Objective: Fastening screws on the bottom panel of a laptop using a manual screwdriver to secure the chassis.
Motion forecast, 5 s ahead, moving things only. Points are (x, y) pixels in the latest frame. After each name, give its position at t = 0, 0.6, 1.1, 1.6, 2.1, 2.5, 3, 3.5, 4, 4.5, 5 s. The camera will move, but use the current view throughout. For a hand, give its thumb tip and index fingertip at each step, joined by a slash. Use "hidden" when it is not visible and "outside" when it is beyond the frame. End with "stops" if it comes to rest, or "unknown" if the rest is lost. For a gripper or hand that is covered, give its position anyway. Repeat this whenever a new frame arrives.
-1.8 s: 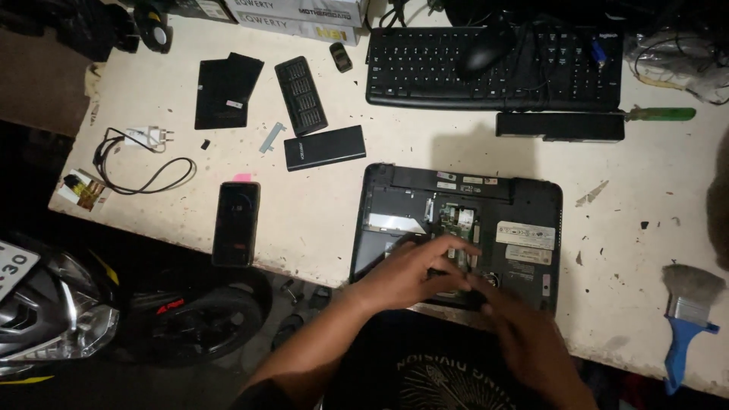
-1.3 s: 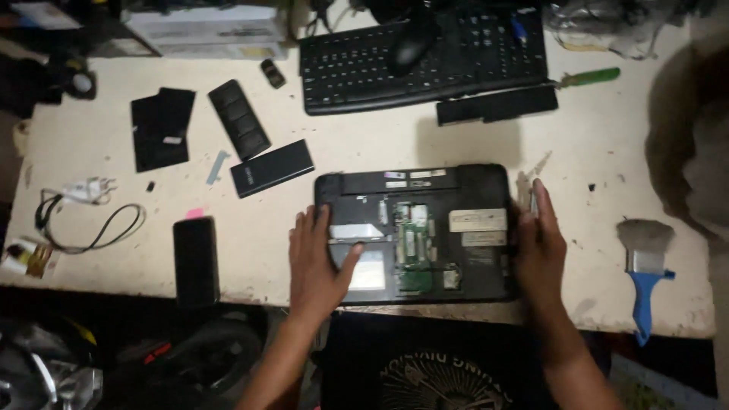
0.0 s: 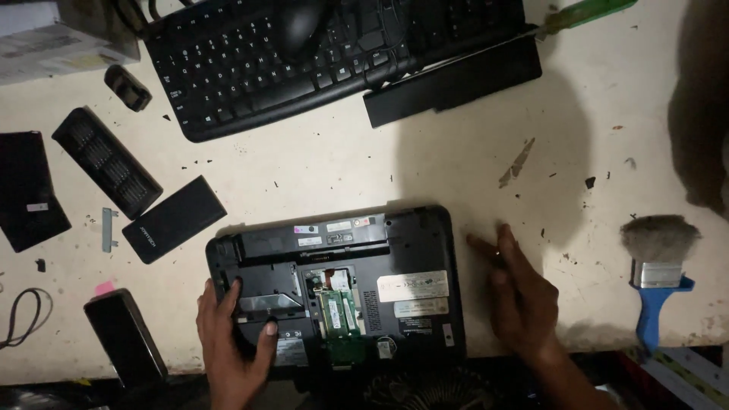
black laptop: (337, 292) (337, 290) (334, 291) (336, 294) (339, 292) (338, 291) (341, 296) (337, 305) (333, 308) stops
silver precision screwdriver: (499, 253) (495, 256) (493, 263) (495, 262) (494, 258) (489, 251) (512, 235) (474, 227) (467, 222) (459, 245) hidden
right hand: (499, 275)/(507, 234) (497, 277)/(503, 240) (499, 272)/(498, 235) (500, 280)/(503, 246) (497, 277)/(500, 241) (494, 274)/(497, 236) (507, 256)/(521, 235) (500, 247)/(488, 225) (509, 240)/(501, 233) (479, 256)/(472, 244) (368, 242)/(403, 210)

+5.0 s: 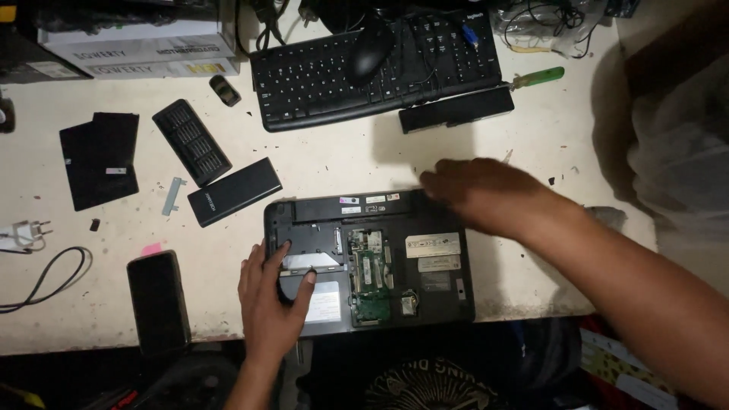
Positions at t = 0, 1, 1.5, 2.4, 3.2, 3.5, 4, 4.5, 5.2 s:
right hand: (417, 172)/(429, 177) (449, 193)/(445, 174) (475, 195)/(458, 179) (459, 195)/(455, 185) (472, 201)/(456, 181) (467, 195)/(462, 172) (477, 200)/(462, 175) (475, 196)/(462, 178) (488, 197)/(469, 169)

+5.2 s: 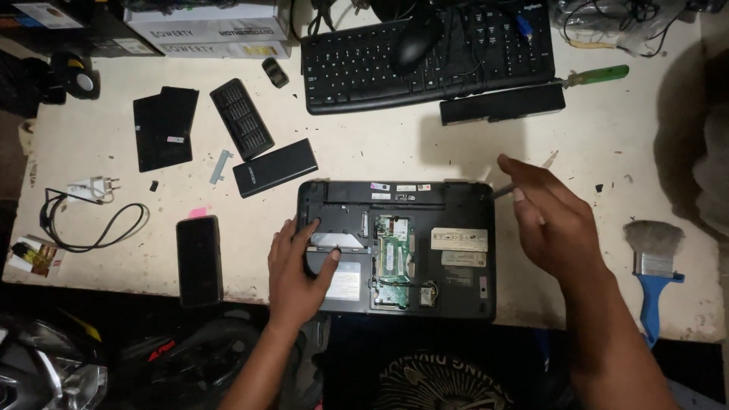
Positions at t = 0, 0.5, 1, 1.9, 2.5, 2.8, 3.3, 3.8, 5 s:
silver precision screwdriver: (505, 190) (500, 192) (501, 195) (502, 195) (503, 194) (499, 194) (500, 194) (495, 191) (551, 207)
left hand: (334, 254)/(318, 222) (339, 256)/(318, 224) (336, 255)/(319, 221) (335, 255)/(317, 222) (334, 256)/(316, 222) (335, 255)/(318, 222) (334, 254)/(317, 222) (333, 255)/(314, 224) (281, 129)/(286, 126)
right hand: (523, 194)/(506, 163) (500, 186)/(488, 178) (497, 195)/(499, 181) (517, 199)/(497, 178) (514, 200)/(499, 172) (500, 192)/(494, 182) (501, 194)/(493, 182) (496, 204)/(499, 177) (560, 201)/(580, 184)

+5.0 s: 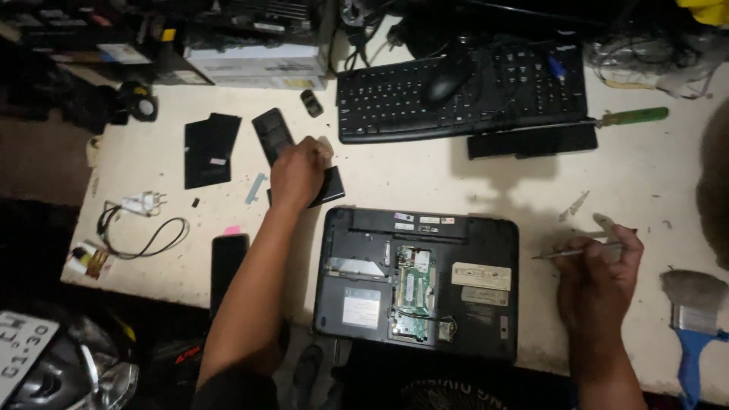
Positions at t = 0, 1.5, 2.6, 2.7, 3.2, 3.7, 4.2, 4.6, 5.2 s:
black laptop: (417, 282) (417, 282) (409, 282) (405, 287) (401, 290) (405, 290) (411, 286) (416, 284) (421, 282)
silver precision screwdriver: (581, 251) (527, 284) (576, 176) (579, 173) (579, 168) (562, 180) (527, 211) (529, 216) (533, 224)
tiny screw: hidden (457, 277) (534, 210) (538, 210) (542, 204) (533, 208) hidden hidden hidden
left hand: (314, 156)/(319, 153) (457, 284)/(446, 277) (373, 284)/(353, 237) (373, 283)/(356, 240) (371, 280)/(352, 242) (371, 280)/(355, 241) (373, 276)/(360, 238) stops
right hand: (590, 245)/(613, 229) (541, 287)/(583, 284) (585, 163)/(608, 141) (589, 155)/(606, 137) (584, 154)/(606, 136) (548, 190)/(590, 154) (523, 211)/(512, 212) (504, 234)/(505, 221) (541, 219)/(538, 212)

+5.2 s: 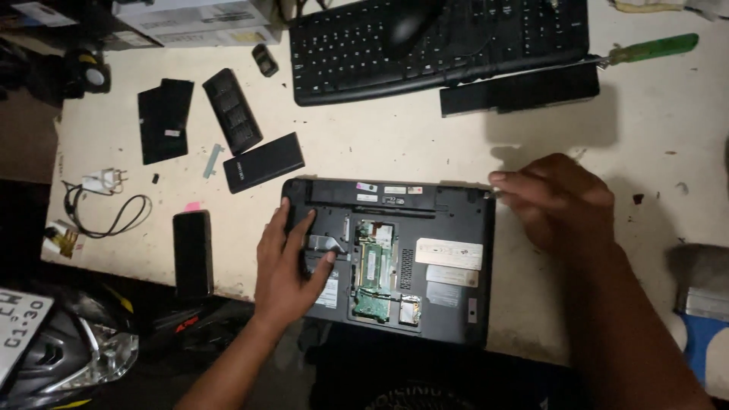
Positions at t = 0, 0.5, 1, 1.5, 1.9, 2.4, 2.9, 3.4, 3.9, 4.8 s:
black laptop: (385, 259) (387, 261) (384, 262) (377, 266) (372, 275) (348, 289) stops
silver precision screwdriver: (497, 194) (503, 191) (500, 187) (543, 187) (454, 245) (441, 273) (571, 245) (581, 233) (569, 230) (570, 237)
left hand: (330, 255)/(314, 214) (328, 255)/(312, 214) (327, 256)/(311, 216) (327, 260)/(310, 218) (350, 283)/(341, 252) (373, 295)/(381, 282) (337, 134)/(341, 132) (248, 130)/(256, 113) (192, 163)/(213, 153) (183, 149)/(198, 144)
right hand: (508, 187)/(500, 179) (510, 204)/(503, 181) (496, 194)/(486, 170) (547, 176)/(590, 152) (477, 233)/(508, 207) (448, 271)/(488, 252) (584, 244)/(636, 231) (600, 225)/(638, 227) (588, 221)/(620, 220) (585, 230)/(625, 221)

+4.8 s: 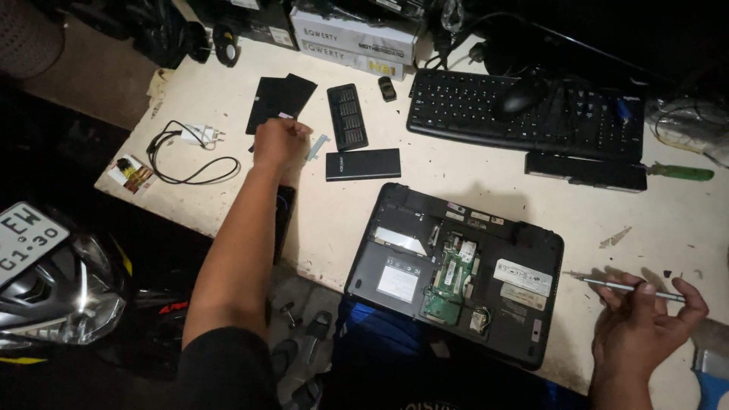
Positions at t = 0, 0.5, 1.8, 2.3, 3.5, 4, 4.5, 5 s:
left hand: (299, 132)/(311, 133) (303, 130)/(310, 136) (356, 150)/(361, 144) (410, 231)/(419, 218) (320, 143)/(323, 131) (304, 139)/(315, 136) (302, 130)/(309, 131) (373, 180)/(387, 177)

